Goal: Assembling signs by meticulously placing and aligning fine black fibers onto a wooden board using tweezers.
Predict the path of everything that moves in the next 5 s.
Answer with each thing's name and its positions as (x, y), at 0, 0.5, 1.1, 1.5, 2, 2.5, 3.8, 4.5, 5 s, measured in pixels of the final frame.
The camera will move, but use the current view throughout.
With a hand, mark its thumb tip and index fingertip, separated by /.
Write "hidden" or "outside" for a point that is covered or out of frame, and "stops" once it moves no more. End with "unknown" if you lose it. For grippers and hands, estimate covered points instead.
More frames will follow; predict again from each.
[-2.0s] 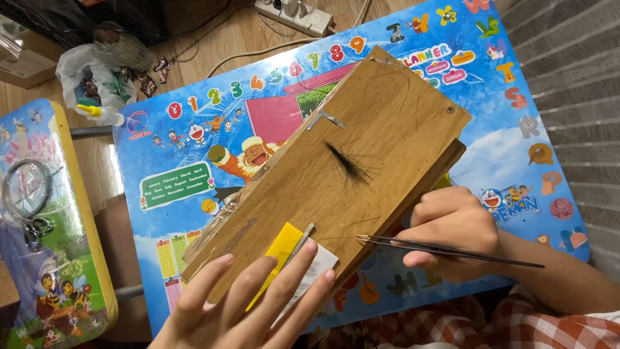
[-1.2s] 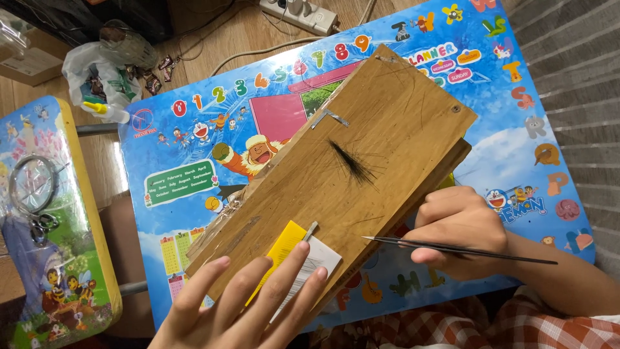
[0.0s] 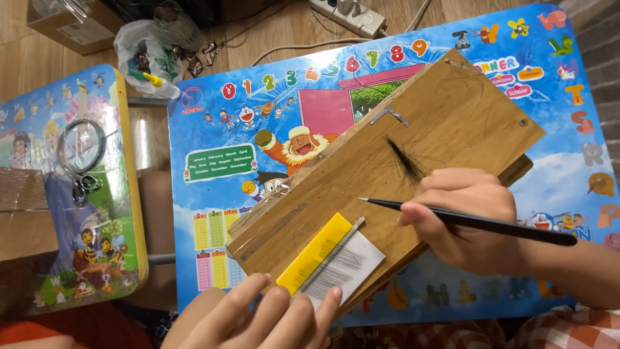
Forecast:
black tweezers: (468, 220) (460, 213) (445, 212) (446, 212) (464, 210) (474, 217) (475, 215) (481, 230) (491, 250)
left hand: (340, 300)/(293, 320) (318, 298)/(332, 283) (317, 298)/(337, 290) (323, 303)/(336, 291) (323, 292)/(333, 284) (321, 291)/(332, 283) (332, 292)/(336, 280) (326, 290)/(333, 279) (324, 302)/(335, 290)
right hand: (411, 210)/(408, 224) (404, 205)/(401, 221) (386, 204)/(409, 222) (387, 203)/(417, 222) (404, 198)/(428, 219) (409, 204)/(431, 227) (410, 215)/(445, 237) (412, 236)/(467, 248) (423, 258)/(456, 264)

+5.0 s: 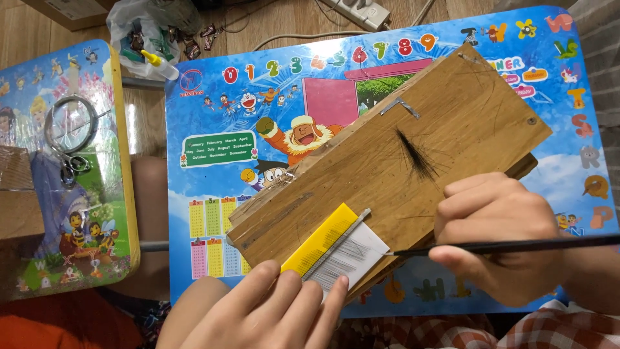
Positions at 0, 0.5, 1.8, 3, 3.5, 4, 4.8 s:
black tweezers: (504, 246) (467, 229) (446, 211) stops
left hand: (329, 294)/(340, 283) (322, 292)/(332, 281) (314, 272)/(318, 254) (310, 263)/(322, 243) (310, 266)/(327, 243) (313, 266)/(329, 246) (335, 256)/(343, 236)
right hand: (436, 252)/(465, 260) (408, 232)/(436, 248) (392, 224)/(432, 238) (394, 222)/(428, 241) (393, 222)/(437, 230) stops

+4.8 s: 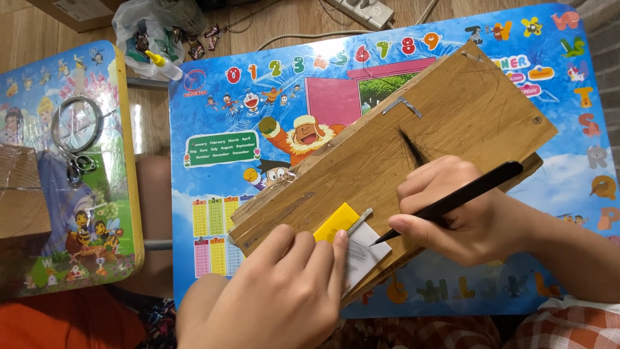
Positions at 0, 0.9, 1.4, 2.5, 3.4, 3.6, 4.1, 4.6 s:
black tweezers: (447, 205) (456, 217) (453, 220) (458, 229) (459, 234) stops
left hand: (335, 254)/(344, 234) (352, 250)/(338, 246) (340, 255)/(338, 234) (316, 263)/(342, 230) (316, 261)/(346, 233) (318, 261)/(351, 232) (327, 265)/(352, 232) (315, 262)/(351, 231)
right hand: (390, 219)/(438, 229) (400, 231)/(440, 234) (397, 236)/(436, 235) (403, 234)/(434, 236) (404, 238)/(436, 238) (405, 240)/(438, 240) (405, 243)/(429, 241) (405, 242)/(431, 242)

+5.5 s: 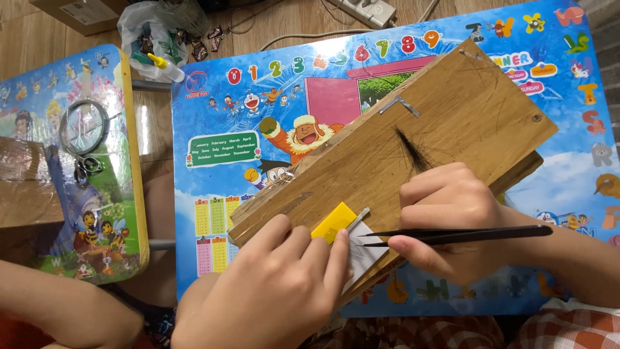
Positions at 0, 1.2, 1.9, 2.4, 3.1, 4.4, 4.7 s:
left hand: (333, 251)/(340, 237) (331, 269)/(308, 292) (349, 281)/(324, 293) (313, 283)/(311, 324) (367, 280)/(326, 308) (153, 288)/(150, 324) (149, 304)/outside

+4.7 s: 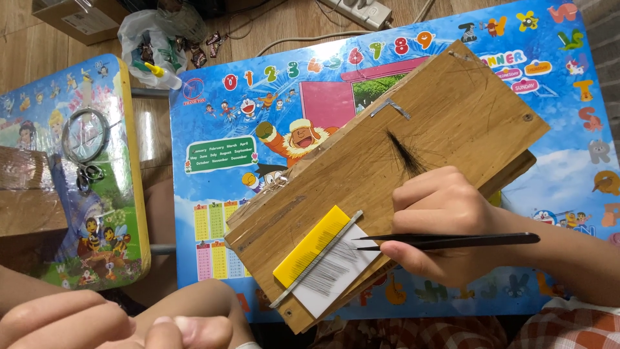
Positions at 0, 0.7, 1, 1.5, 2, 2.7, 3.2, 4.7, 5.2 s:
black tweezers: (446, 240) (442, 240) (440, 241) (443, 247) (470, 254) (581, 269) (561, 277) (547, 284) (546, 282)
left hand: (145, 310)/outside (290, 258)/(311, 230) (292, 259)/(331, 237) (332, 255)/(314, 256) (347, 262)/(324, 254) (345, 269)/(317, 281) (343, 267)/(331, 264) (343, 261)/(322, 271) (337, 255)/(326, 262)
right hand: (390, 245)/(424, 243) (386, 245)/(422, 242) (385, 247)/(413, 244) (387, 252)/(420, 246) (415, 265)/(435, 254) (495, 255)/(547, 242) (471, 259)/(532, 247) (465, 269)/(519, 252) (468, 266)/(520, 251)

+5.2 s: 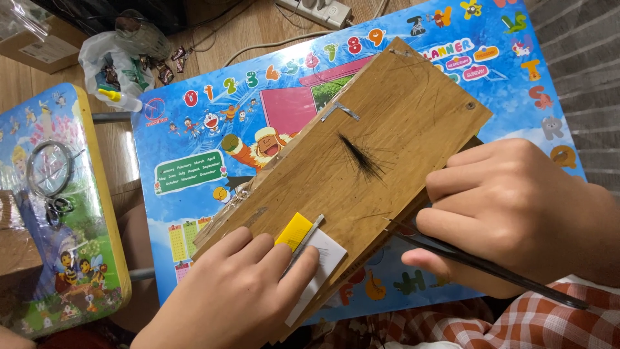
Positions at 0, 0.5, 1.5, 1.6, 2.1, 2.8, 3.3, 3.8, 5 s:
black tweezers: (486, 266) (479, 253) (449, 229) (444, 220) (444, 197) (443, 192) (445, 192) (445, 195) (484, 237)
left hand: (300, 260)/(290, 269) (308, 267)/(298, 264) (309, 277)/(303, 277) (308, 276)/(303, 276) (310, 279)/(302, 279) (320, 279)/(303, 283) (319, 277)/(304, 282) (314, 269)/(306, 273) (309, 279)/(310, 262)
right hand: (413, 259)/(465, 236) (406, 247)/(463, 228) (381, 214)/(445, 212) (378, 206)/(443, 209) (377, 188)/(437, 206) (379, 178)/(432, 206) (383, 175)/(436, 206) (382, 175)/(438, 205) (404, 217)/(437, 228)

